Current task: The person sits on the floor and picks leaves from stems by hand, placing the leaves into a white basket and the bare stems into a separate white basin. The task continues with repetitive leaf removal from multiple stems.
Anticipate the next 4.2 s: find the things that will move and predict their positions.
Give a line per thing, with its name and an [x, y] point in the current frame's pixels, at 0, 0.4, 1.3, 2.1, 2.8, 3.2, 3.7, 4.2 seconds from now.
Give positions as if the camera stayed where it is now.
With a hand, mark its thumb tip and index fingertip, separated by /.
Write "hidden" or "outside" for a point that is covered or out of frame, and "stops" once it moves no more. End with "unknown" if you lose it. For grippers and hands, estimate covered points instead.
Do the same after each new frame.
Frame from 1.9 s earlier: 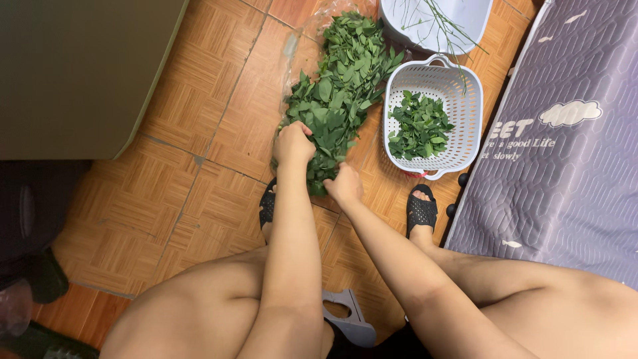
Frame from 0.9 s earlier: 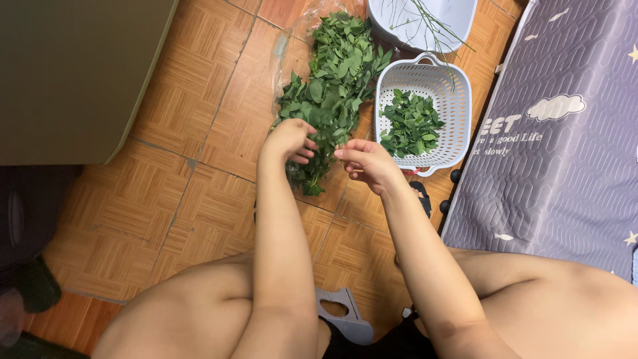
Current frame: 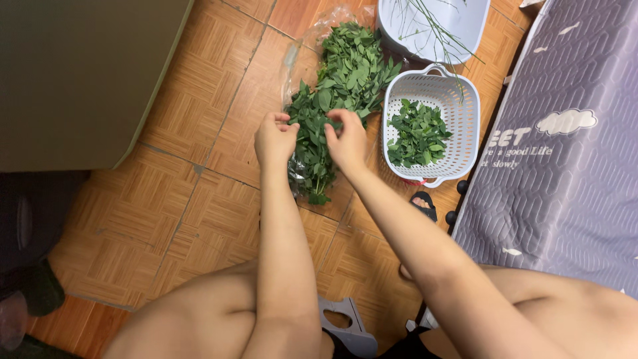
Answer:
small leafy sprig: hidden [303, 112] [434, 128] hidden hidden hidden hidden hidden
left hand: [297, 127]/[285, 120] [295, 120]/[285, 115] [424, 114]/[422, 112] [398, 89]/[396, 90] [402, 30]/[396, 25] [383, 55]/[376, 42] [306, 145]/[296, 138] [292, 160]/[287, 153]
right hand: [326, 126]/[330, 117] [308, 116]/[309, 106] [445, 119]/[434, 114] [449, 128]/[443, 126] [431, 134]/[429, 125] [428, 133]/[429, 122] [415, 146]/[408, 121] [419, 145]/[413, 122]

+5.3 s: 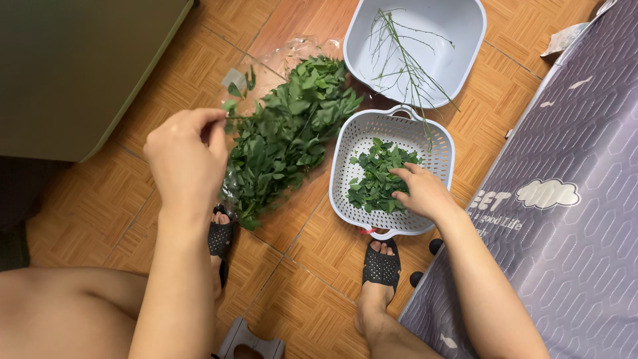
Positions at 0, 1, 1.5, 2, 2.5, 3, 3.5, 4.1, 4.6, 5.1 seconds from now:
long green vegetable stem: [246, 122] [244, 122] [421, 136] [422, 164] [397, 157] [386, 159] [412, 168] [418, 164] [393, 142] [393, 139]
left hand: [218, 117]/[219, 114] [178, 87]/[176, 69] [426, 91]/[423, 82] [436, 136]/[434, 131] [386, 111]/[383, 106] [381, 109]/[376, 104] [429, 132]/[418, 130] [443, 131]/[431, 129] [396, 79]/[384, 82] [394, 88]/[384, 89]
right hand: [394, 196]/[393, 169] [411, 174]/[414, 157] [477, 143]/[478, 124] [431, 150]/[431, 143] [425, 154]/[421, 150] [455, 153]/[451, 148] [436, 144]/[428, 137] [431, 148]/[431, 141] [437, 152]/[434, 145] [420, 170]/[414, 159]

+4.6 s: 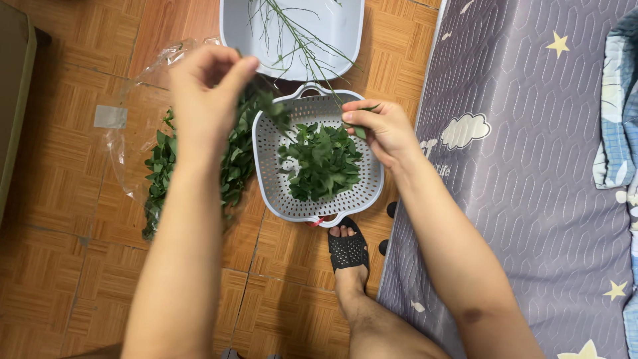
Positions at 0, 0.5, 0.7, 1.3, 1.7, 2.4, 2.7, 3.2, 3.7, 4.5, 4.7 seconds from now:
long green vegetable stem: [284, 128] [279, 126] [275, 126] [265, 135] [254, 141] [266, 123] [279, 124] [291, 129] [287, 128] [299, 130] [292, 124]
left hand: [255, 58]/[247, 65] [254, 70]/[246, 74] [249, 69]/[241, 73] [233, 83]/[231, 85] [228, 108]/[225, 108] [240, 96]/[240, 89] [249, 86]/[252, 84] [274, 94]/[269, 79] [269, 97]/[270, 82] [276, 105]/[279, 89] [255, 96]/[255, 80]
right hand: [349, 115]/[345, 108] [349, 134]/[341, 124] [346, 143]/[347, 135] [321, 143]/[319, 137] [323, 150]/[323, 147] [326, 77]/[335, 45] [300, 96]/[288, 82] [287, 103]/[288, 90] [293, 110]/[283, 97] [300, 114]/[299, 106] [315, 107]/[312, 102]

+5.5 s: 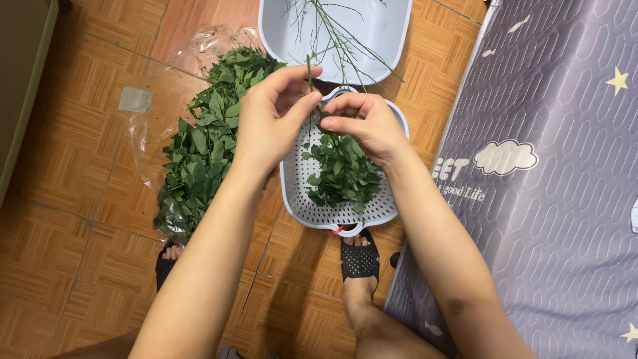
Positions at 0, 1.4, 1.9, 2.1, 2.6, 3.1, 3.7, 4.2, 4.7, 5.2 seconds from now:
long green vegetable stem: [327, 133] [298, 120] [318, 115] [315, 112] [274, 109] [292, 105] [239, 88] [288, 103] [279, 105] [254, 98]
left hand: [318, 98]/[319, 72] [272, 84]/[267, 55] [325, 128]/[322, 116] [321, 117]/[321, 111] [273, 93]/[270, 88] [300, 108]/[293, 102] [250, 86]/[243, 73] [294, 101]/[291, 74] [301, 112]/[294, 79] [265, 96]/[256, 67]
right hand: [328, 123]/[326, 111] [332, 144]/[320, 129] [332, 126]/[328, 120] [337, 125]/[334, 118] [352, 146]/[348, 139] [315, 135]/[316, 127] [357, 126]/[353, 121] [330, 137]/[322, 129] [338, 129]/[334, 122] [350, 131]/[347, 130]

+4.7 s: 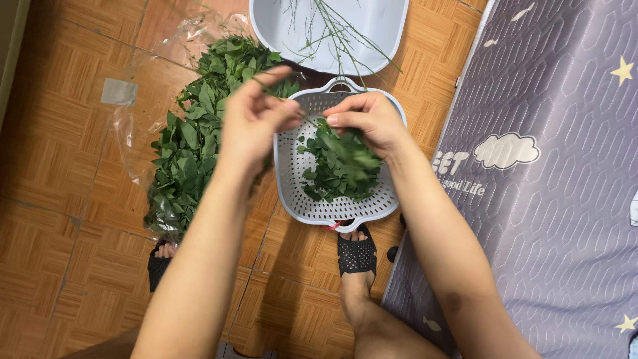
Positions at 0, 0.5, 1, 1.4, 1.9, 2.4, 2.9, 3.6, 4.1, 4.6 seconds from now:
long green vegetable stem: [271, 96] [245, 89] [274, 88] [280, 94] [229, 76] [239, 79] [257, 78] [252, 80] [234, 80] [180, 65]
left hand: [294, 104]/[286, 69] [256, 87]/[246, 56] [290, 99]/[282, 63] [302, 115]/[288, 70] [262, 94]/[240, 55] [299, 105]/[261, 66] [296, 118]/[271, 66] [285, 116]/[266, 69] [279, 109]/[253, 74] [229, 80]/[195, 43]
right hand: [332, 121]/[328, 114] [344, 123]/[342, 122] [328, 130]/[315, 124] [327, 125]/[324, 121] [343, 134]/[341, 128] [315, 120]/[311, 114] [322, 123]/[320, 125] [342, 125]/[341, 127] [325, 134]/[314, 124] [348, 121]/[344, 118]

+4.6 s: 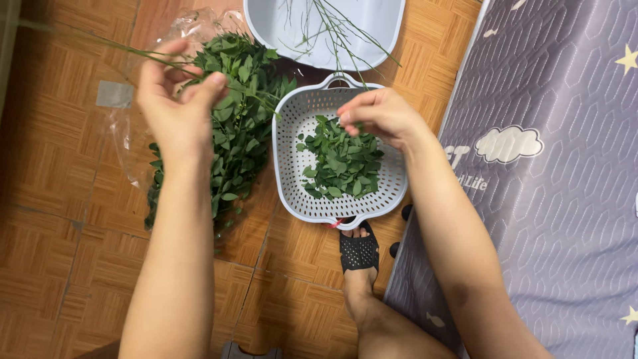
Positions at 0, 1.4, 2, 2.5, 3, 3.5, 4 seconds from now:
long green vegetable stem: [169, 63] [331, 7] [326, 15] stops
large leafy branch: hidden hidden hidden hidden [270, 151] [268, 160] [257, 164]
left hand: [222, 78]/[186, 41] [356, 39]/[343, 38] [274, 93]/[270, 74] [230, 153]/[224, 141] [235, 208]/[237, 213] [237, 204]/[235, 206] [237, 210]/[235, 186]
right hand: [345, 117]/[340, 113] [378, 136]/[375, 122] [355, 150]/[358, 131] [268, 161]/[271, 163] [261, 176]/[265, 180] [262, 183]/[267, 177] [258, 198]/[260, 177]

